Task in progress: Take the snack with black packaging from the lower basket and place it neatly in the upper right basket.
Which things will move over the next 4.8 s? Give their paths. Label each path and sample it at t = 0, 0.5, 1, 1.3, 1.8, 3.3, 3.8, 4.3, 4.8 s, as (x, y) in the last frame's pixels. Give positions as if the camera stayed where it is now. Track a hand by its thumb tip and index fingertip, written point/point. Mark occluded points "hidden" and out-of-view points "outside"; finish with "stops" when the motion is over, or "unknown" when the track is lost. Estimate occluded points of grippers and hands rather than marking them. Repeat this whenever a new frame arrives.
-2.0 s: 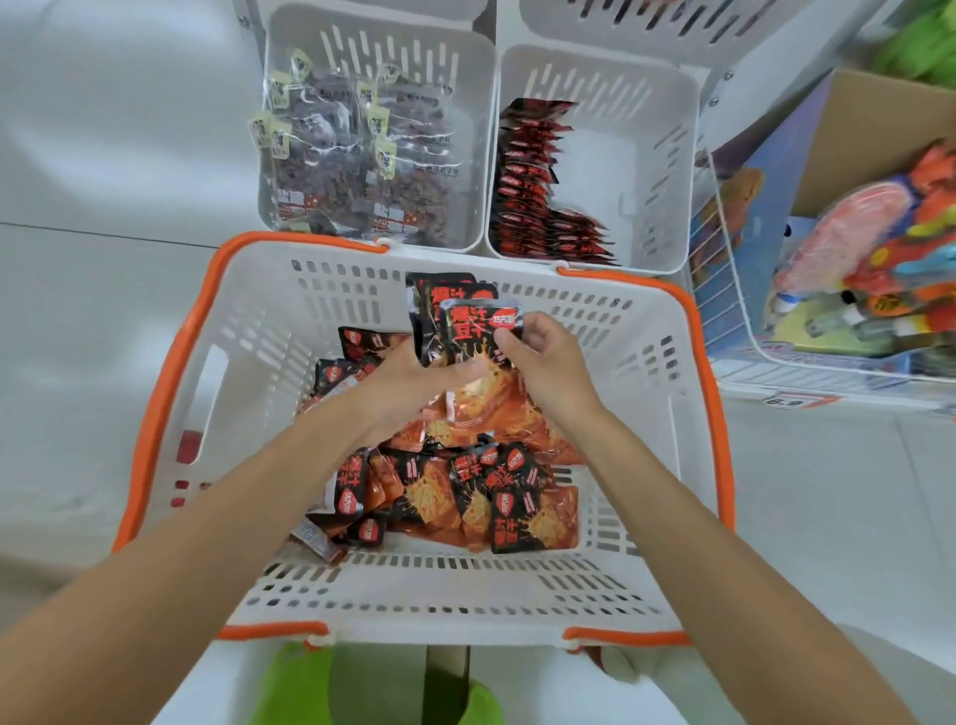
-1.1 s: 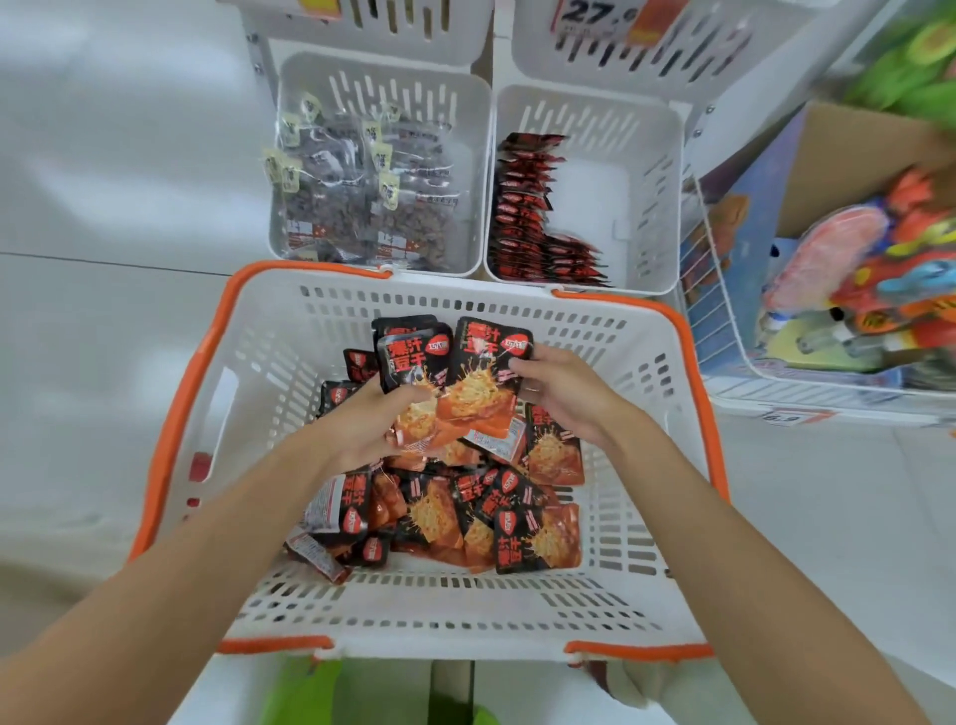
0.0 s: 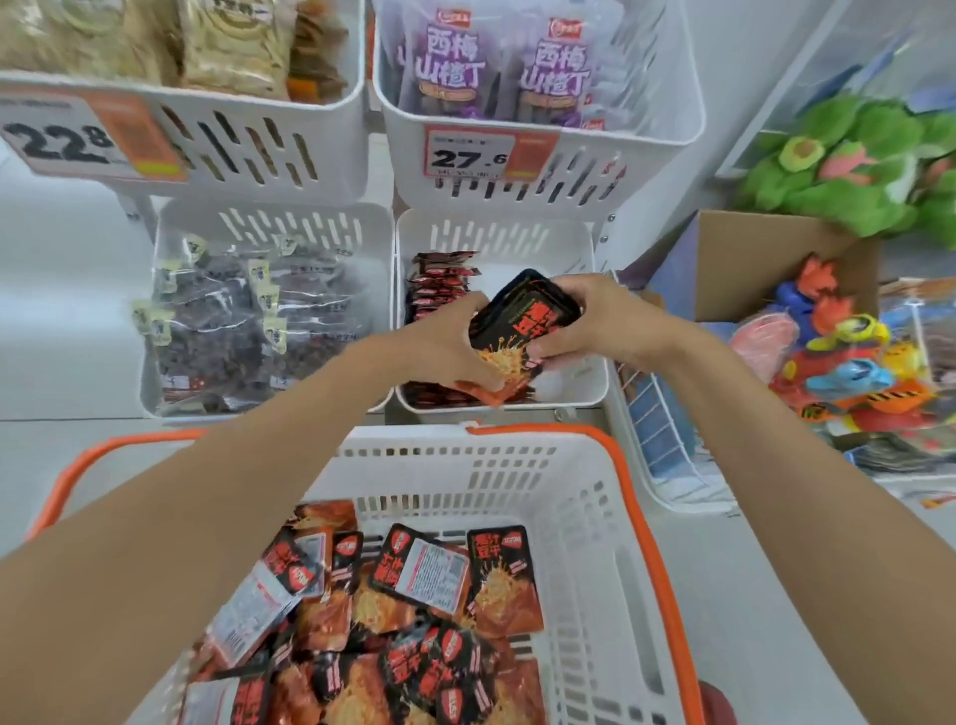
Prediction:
stack of black and orange snack packets: (515, 332) (501, 335) (489, 328) stops
stack of black and orange snack packets: hidden hidden hidden hidden hidden (344, 568) (383, 544) (365, 533) (426, 432)
left hand: (505, 391)/(506, 322) (459, 405)/(425, 294) (462, 408)/(425, 296) (457, 401)/(432, 324) (301, 574)/(304, 524) (347, 592)/(313, 564) (346, 576)/(341, 542) (389, 620)/(396, 517) (414, 493)/(417, 382)
right hand: (534, 357)/(523, 322) (501, 362)/(498, 329) (475, 354)/(484, 312) (492, 365)/(500, 325) (400, 626)/(423, 556) outside/(460, 615) (404, 526)/(404, 514) (367, 553)/(372, 430) (418, 469)/(418, 438)

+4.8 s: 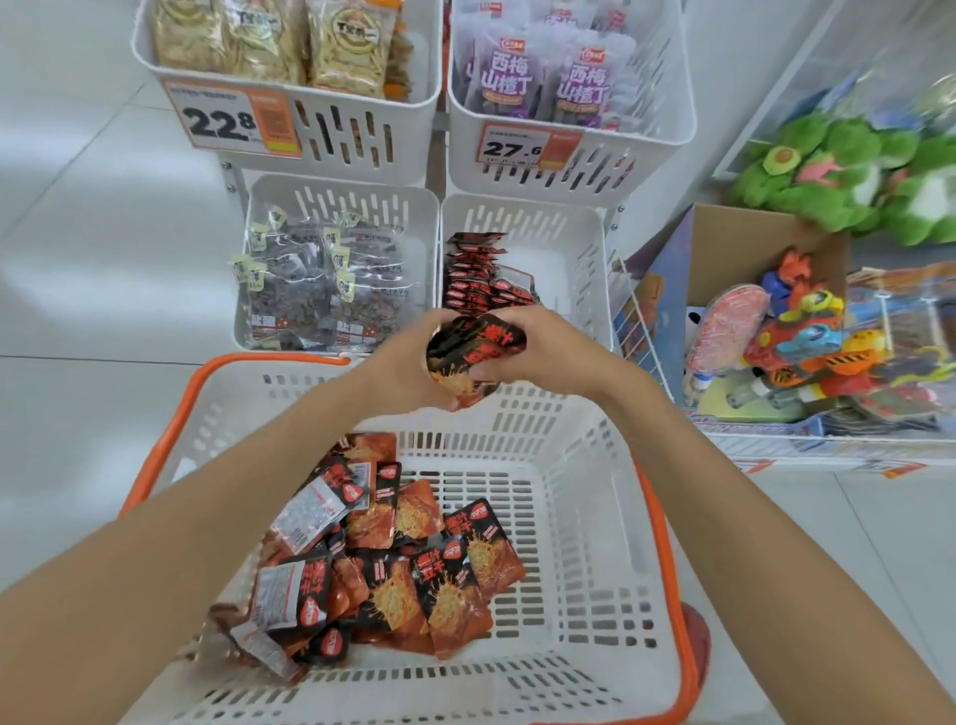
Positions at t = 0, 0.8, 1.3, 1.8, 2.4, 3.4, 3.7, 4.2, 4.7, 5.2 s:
stack of black and orange snack packets: (472, 356) (519, 283) (520, 270) stops
stack of black and orange snack packets: hidden hidden hidden hidden hidden (292, 476) (393, 441) (405, 400) (499, 342) (599, 320)
left hand: (459, 405)/(463, 323) (487, 337)/(444, 254) (486, 340)/(448, 257) (470, 365)/(458, 309) (351, 499)/(339, 445) (299, 475)/(300, 458) (366, 441)/(360, 443) (415, 454)/(407, 395) (481, 386)/(494, 332) (504, 357)/(505, 295)
right hand: (469, 375)/(469, 355) (509, 293)/(517, 263) (505, 279)/(527, 260) (487, 364)/(507, 317) (445, 577)/(459, 531) (442, 519)/(439, 523) (441, 426)/(430, 412) (401, 415)/(432, 344) (490, 363)/(490, 298) (599, 324)/(616, 304)

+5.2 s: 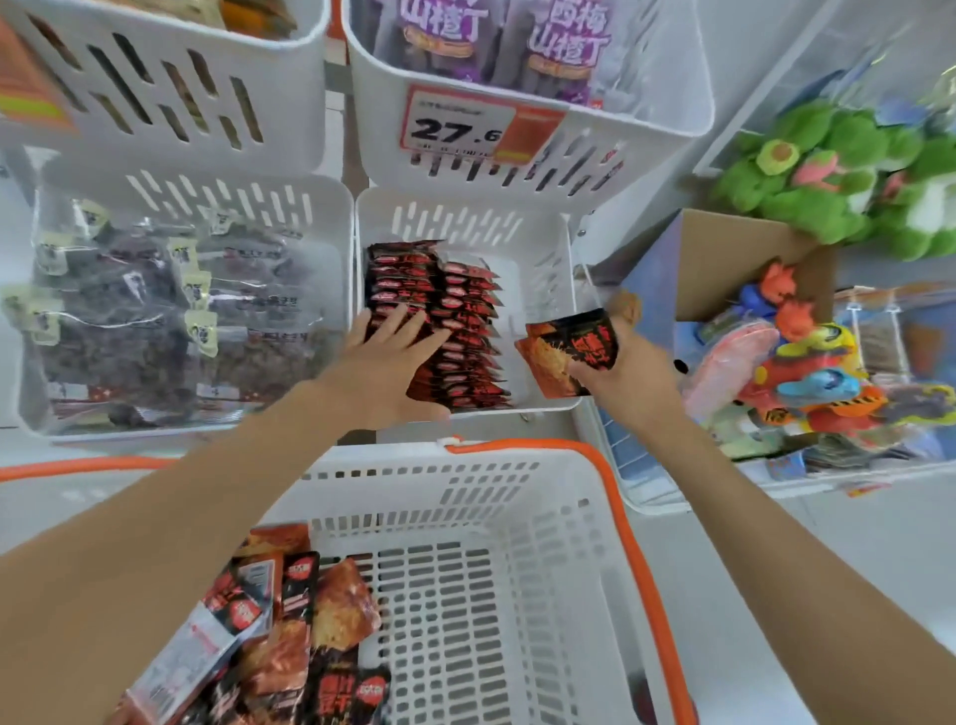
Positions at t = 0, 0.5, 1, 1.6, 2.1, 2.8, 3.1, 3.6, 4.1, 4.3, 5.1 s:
stack of black and orange snack packets: (569, 353) (531, 374) (515, 392) (524, 392) (533, 392) stops
stack of black and orange snack packets: hidden hidden hidden hidden outside outside outside outside outside outside (348, 663)
left hand: (451, 411)/(449, 323) (443, 429)/(447, 337) (443, 428)/(446, 336) (438, 400)/(429, 332) (159, 689)/(175, 634) (126, 659)/(145, 628) (95, 680)/(117, 636) (190, 679)/(174, 645) (131, 678)/(119, 650) (168, 663)/(154, 631) (369, 621)/(336, 523)
right hand: (572, 363)/(591, 335) (540, 388)/(538, 360) (501, 414)/(507, 386) (497, 388)/(518, 357) (323, 623)/(385, 570) outside/(362, 706) outside/(358, 703) (249, 633)/(261, 591) (348, 649)/(352, 637) (413, 550)/(410, 560) (380, 552)/(381, 502)

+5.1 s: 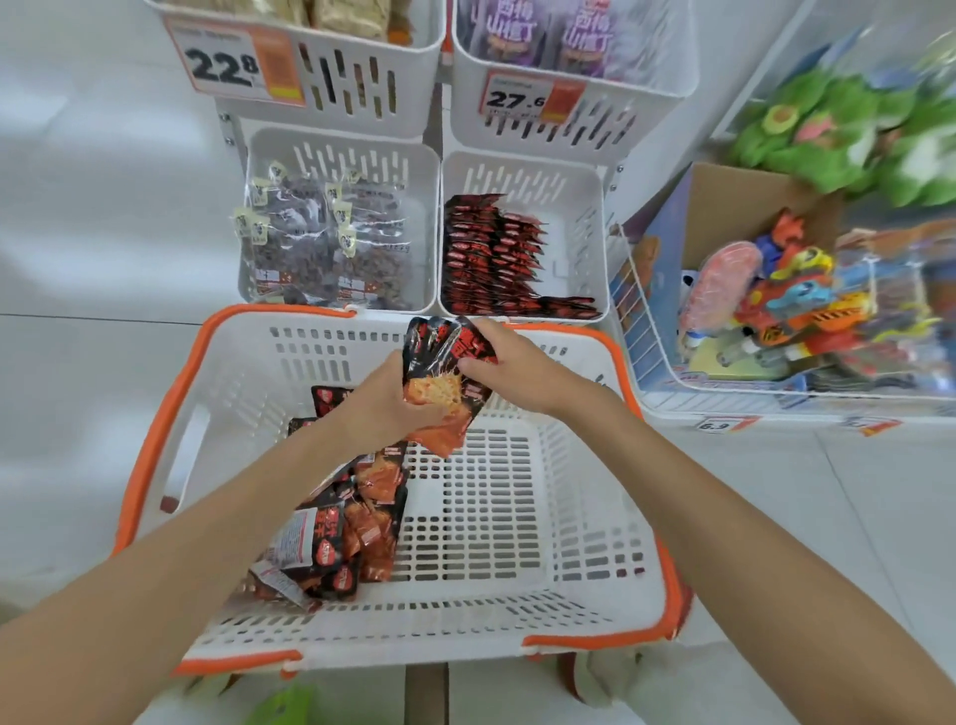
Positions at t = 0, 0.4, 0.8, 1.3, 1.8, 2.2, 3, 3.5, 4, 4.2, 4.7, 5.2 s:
stack of black and orange snack packets: (445, 381) (532, 312) (577, 275) (559, 294) (549, 297) (554, 295) (566, 293) stops
stack of black and orange snack packets: hidden hidden hidden hidden hidden hidden (274, 451) (335, 420) (366, 408) (341, 402) (423, 370) (581, 231)
left hand: (449, 403)/(429, 355) (518, 341)/(506, 281) (505, 321)/(495, 260) (510, 312)/(491, 257) (515, 315)/(490, 260) (478, 307)/(479, 283) (260, 463)/(275, 425) (356, 437)/(361, 394) (300, 386)/(305, 368) (375, 435)/(374, 407) (440, 419)/(448, 396) (514, 292)/(512, 244)
right hand: (458, 359)/(458, 340) (547, 319)/(537, 308) (595, 279)/(584, 263) (544, 310)/(543, 284) (532, 287)/(554, 287) (513, 287)/(518, 275) (322, 510)/(338, 487) (369, 381)/(360, 408) (403, 408)/(425, 351) (377, 401)/(401, 348) (426, 381)/(435, 268) (589, 244)/(589, 220)

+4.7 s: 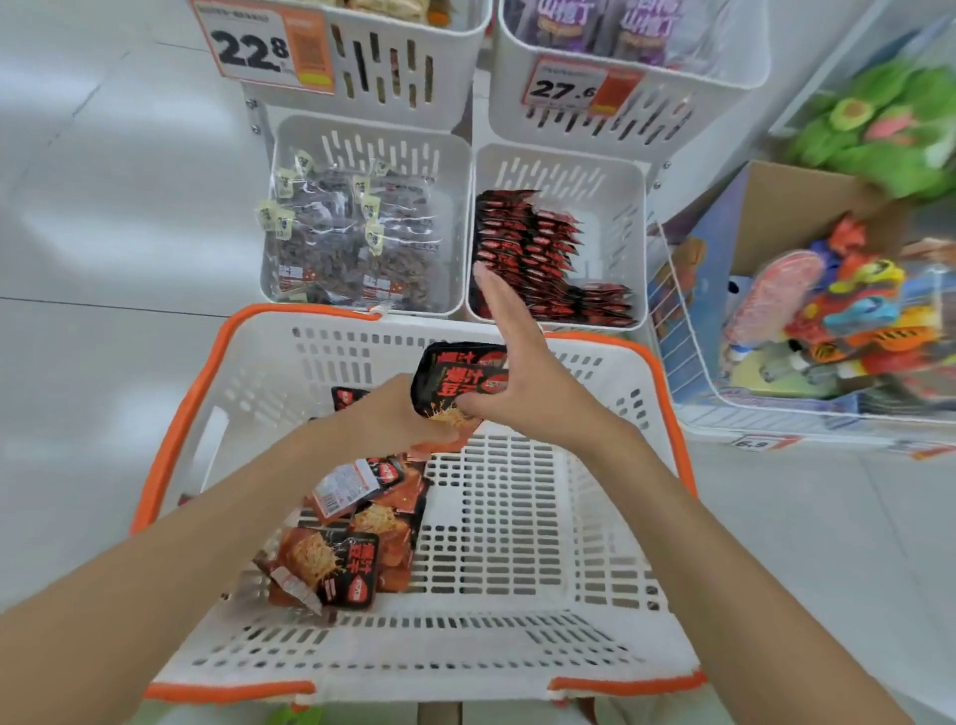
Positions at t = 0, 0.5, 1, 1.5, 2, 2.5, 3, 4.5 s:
stack of black and orange snack packets: (454, 389) (619, 245) (592, 276) (585, 268) (582, 264) (581, 270) (601, 274) (601, 274)
stack of black and orange snack packets: hidden hidden hidden hidden hidden hidden (347, 475) (392, 420)
left hand: (466, 434)/(476, 409) (547, 296)/(546, 244) (544, 302)/(541, 263) (545, 301)/(542, 261) (546, 300)/(542, 262) (531, 293)/(530, 256) (265, 435)/(271, 402) (314, 417)/(326, 434)
right hand: (455, 396)/(469, 275) (631, 247)/(632, 221) (580, 284)/(584, 260) (566, 273)/(587, 263) (565, 262)/(579, 263) (556, 259)/(574, 263) (354, 502)/(363, 449) (453, 421)/(452, 415)

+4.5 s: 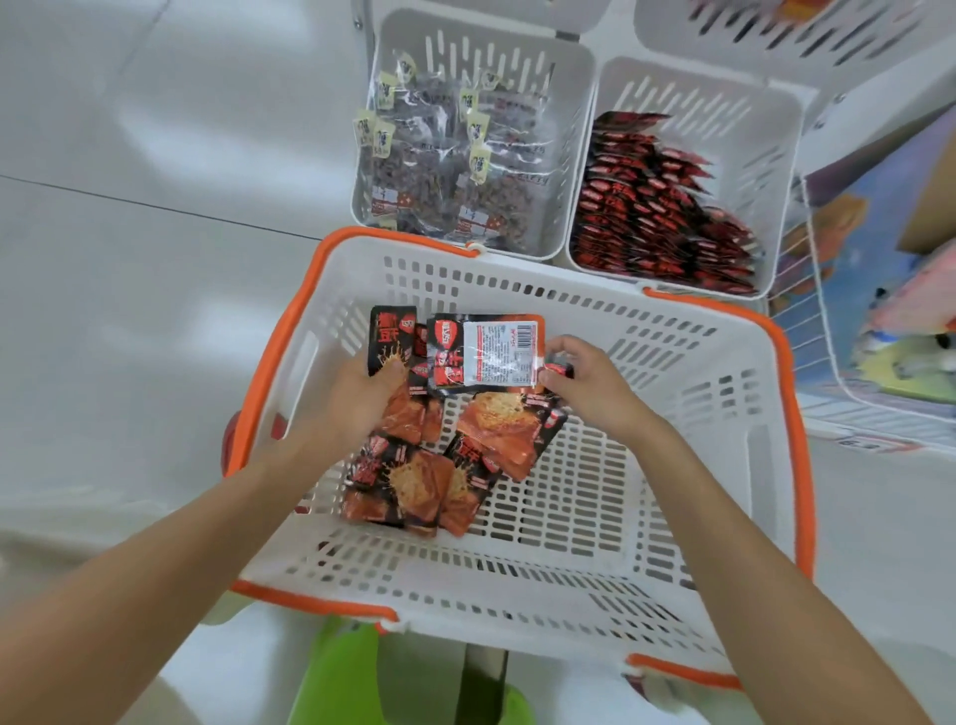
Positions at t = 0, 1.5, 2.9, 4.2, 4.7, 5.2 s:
stack of black and orange snack packets: (478, 366) (543, 366) (679, 291) (717, 172) (720, 149) (740, 151)
left hand: (402, 352)/(413, 371) (560, 392)/(536, 355) (606, 357)/(638, 318) (665, 204)/(672, 176) (649, 202)/(662, 146) (653, 188)/(664, 127)
right hand: (539, 375)/(539, 368) (560, 336)/(613, 297) (643, 331)/(631, 230) (681, 209)/(692, 167) (687, 178)/(719, 136) (707, 184)/(727, 162)

